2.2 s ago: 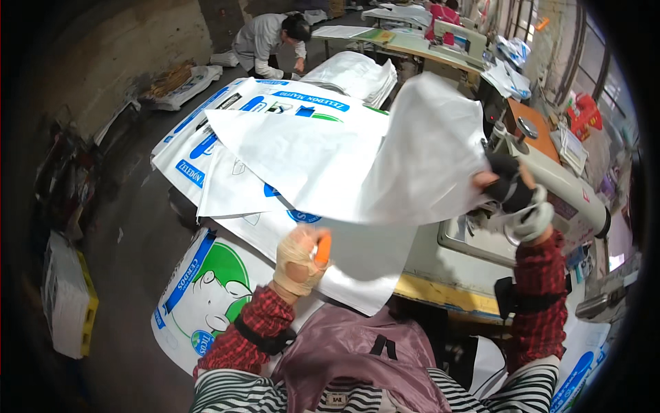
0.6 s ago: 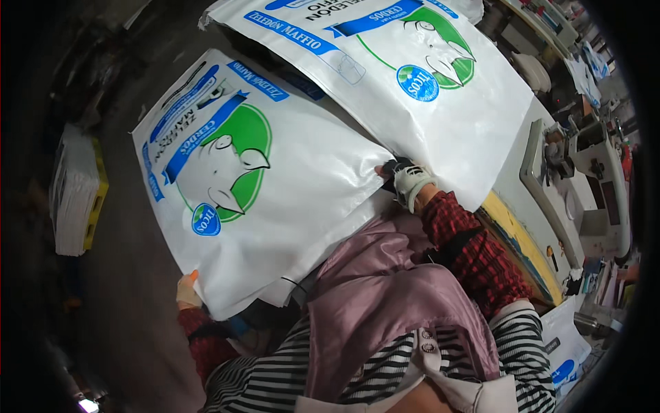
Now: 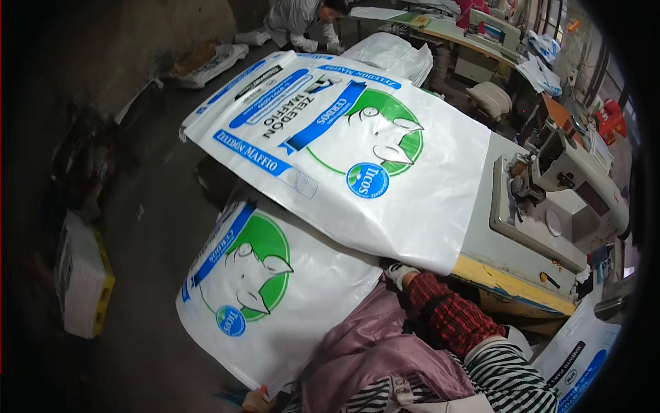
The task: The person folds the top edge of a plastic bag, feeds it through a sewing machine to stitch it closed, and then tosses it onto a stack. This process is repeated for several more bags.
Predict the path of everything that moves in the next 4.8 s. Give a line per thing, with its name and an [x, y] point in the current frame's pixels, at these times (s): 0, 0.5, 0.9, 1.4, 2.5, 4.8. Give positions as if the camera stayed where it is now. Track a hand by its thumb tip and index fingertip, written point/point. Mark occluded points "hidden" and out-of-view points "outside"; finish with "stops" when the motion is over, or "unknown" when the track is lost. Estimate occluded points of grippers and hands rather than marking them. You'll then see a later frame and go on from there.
white woven feed bag with pig logo: [345, 139] [345, 139] [345, 139] [345, 139] [367, 146] [415, 192]
left hand: [281, 395]/[268, 387] [302, 356]/[295, 348] [312, 343]/[308, 337] [333, 319]/[327, 318] [427, 181]/[423, 184] [497, 181]/[491, 171]
right hand: [391, 278]/[388, 273] [384, 262]/[384, 256] [382, 256]/[381, 248] [399, 260]/[396, 250] [451, 199]/[448, 193] [477, 287]/[477, 276]

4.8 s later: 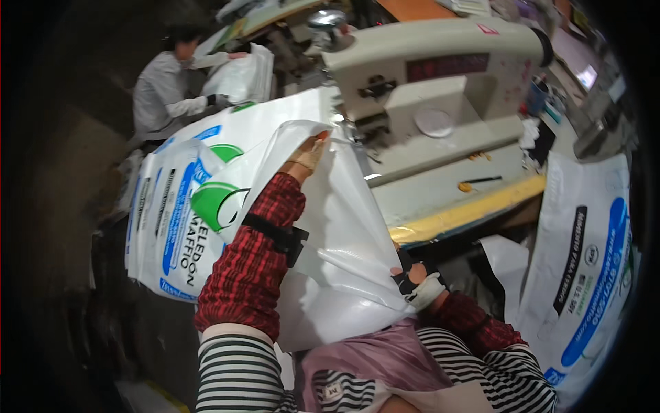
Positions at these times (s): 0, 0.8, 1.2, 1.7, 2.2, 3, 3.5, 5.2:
white woven feed bag with pig logo: [278, 212] [261, 197] [269, 206] [274, 211] [277, 196] [271, 205] [275, 196] [222, 173]
left hand: [333, 143]/[328, 134] [285, 221]/[283, 230] [301, 337]/[301, 319] [373, 345]/[371, 335] [333, 305]/[336, 293] [387, 338]/[384, 325] [327, 292]/[331, 290] [218, 290]/[226, 293]
right hand: [377, 263]/[376, 249] [359, 234]/[346, 208] [379, 265]/[371, 257] [378, 249]/[370, 231] [375, 252]/[373, 241] [375, 256]/[381, 235] [382, 260]/[378, 241] [290, 7]/[275, 1]

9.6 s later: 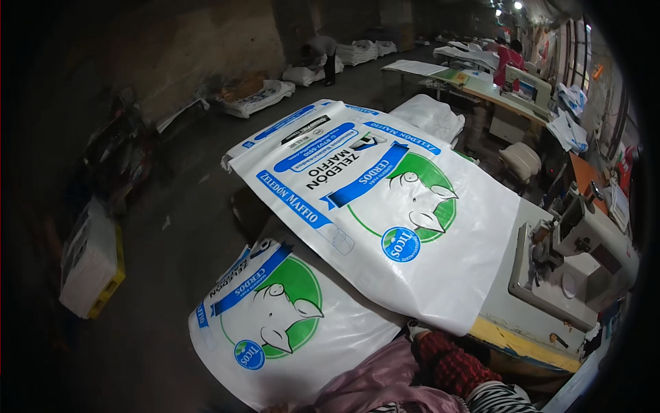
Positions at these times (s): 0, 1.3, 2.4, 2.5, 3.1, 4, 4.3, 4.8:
white woven feed bag with pig logo: [284, 310] [331, 323] stops
white woven feed bag with pig logo: [387, 191] [387, 191] [400, 229] [400, 228] [434, 229] [434, 237] [433, 247] [452, 246]
left hand: [291, 399]/[285, 389] [478, 274]/[473, 267] [440, 261]/[443, 246] [449, 265]/[455, 246] [544, 166]/[539, 153] [487, 266]/[483, 264] [465, 398]/[455, 391] [478, 402]/[477, 395]
right hand: [406, 330]/[410, 322] [503, 286]/[497, 284] [499, 280]/[498, 272] [502, 275]/[502, 267] [489, 321]/[487, 316] [497, 326]/[505, 309] [492, 327]/[496, 308] [508, 320]/[517, 302]

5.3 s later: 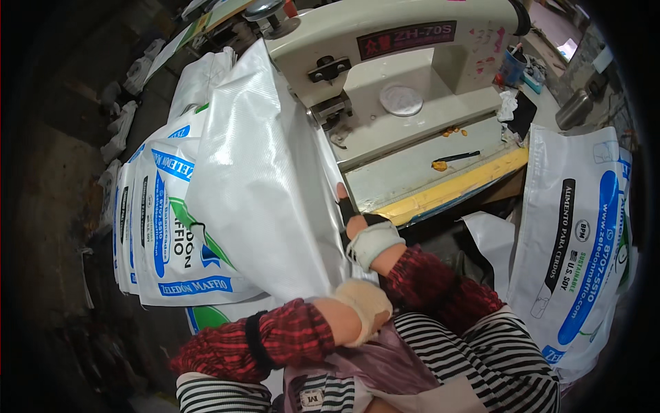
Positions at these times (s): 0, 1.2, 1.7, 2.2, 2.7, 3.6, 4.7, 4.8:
white woven feed bag with pig logo: [247, 196] [243, 188] [236, 187] [228, 176] [230, 188] [159, 178] [167, 340] [168, 344]
left hand: [370, 326]/[366, 320] [343, 300]/[341, 287] [289, 322]/[291, 314] [274, 224]/[276, 206] [361, 273]/[360, 267] [110, 187]/[104, 163] outside/[146, 408] outside/[152, 410]
right hand: [356, 241]/[361, 231] [336, 208]/[340, 200] [355, 230]/[356, 210] [350, 212]/[349, 172] [339, 198]/[340, 166] [186, 156]/[162, 114] [200, 124]/[197, 114] [198, 146]/[197, 137]

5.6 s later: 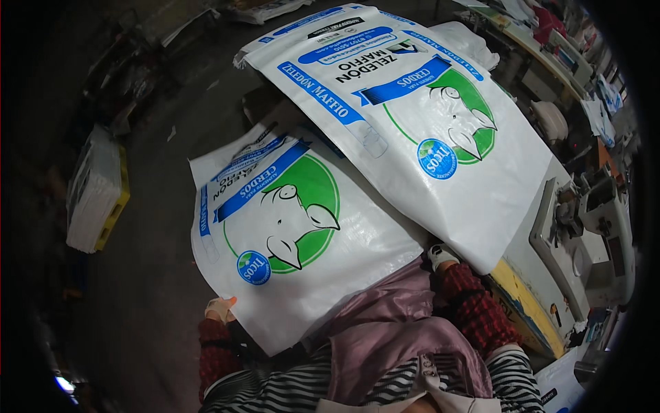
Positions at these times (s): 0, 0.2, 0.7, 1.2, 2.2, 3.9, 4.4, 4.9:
white woven feed bag with pig logo: [289, 227] [292, 226] [305, 227] stops
white woven feed bag with pig logo: [423, 114] [423, 114] [423, 114] [425, 117] [424, 133] [468, 161] [462, 157] [468, 173]
left hand: [233, 301]/[231, 307] [234, 287]/[224, 283] [356, 286]/[356, 274] [494, 212]/[492, 205] [452, 87]/[452, 78] [533, 247]/[518, 246] [524, 247]/[524, 231] [472, 366]/[471, 354]
right hand: [422, 265]/[429, 255] [417, 261]/[420, 257] [439, 280]/[436, 277] [491, 277]/[482, 269] [525, 204]/[524, 205] [512, 273]/[518, 250] [527, 254]/[526, 248] [507, 297]/[511, 281]

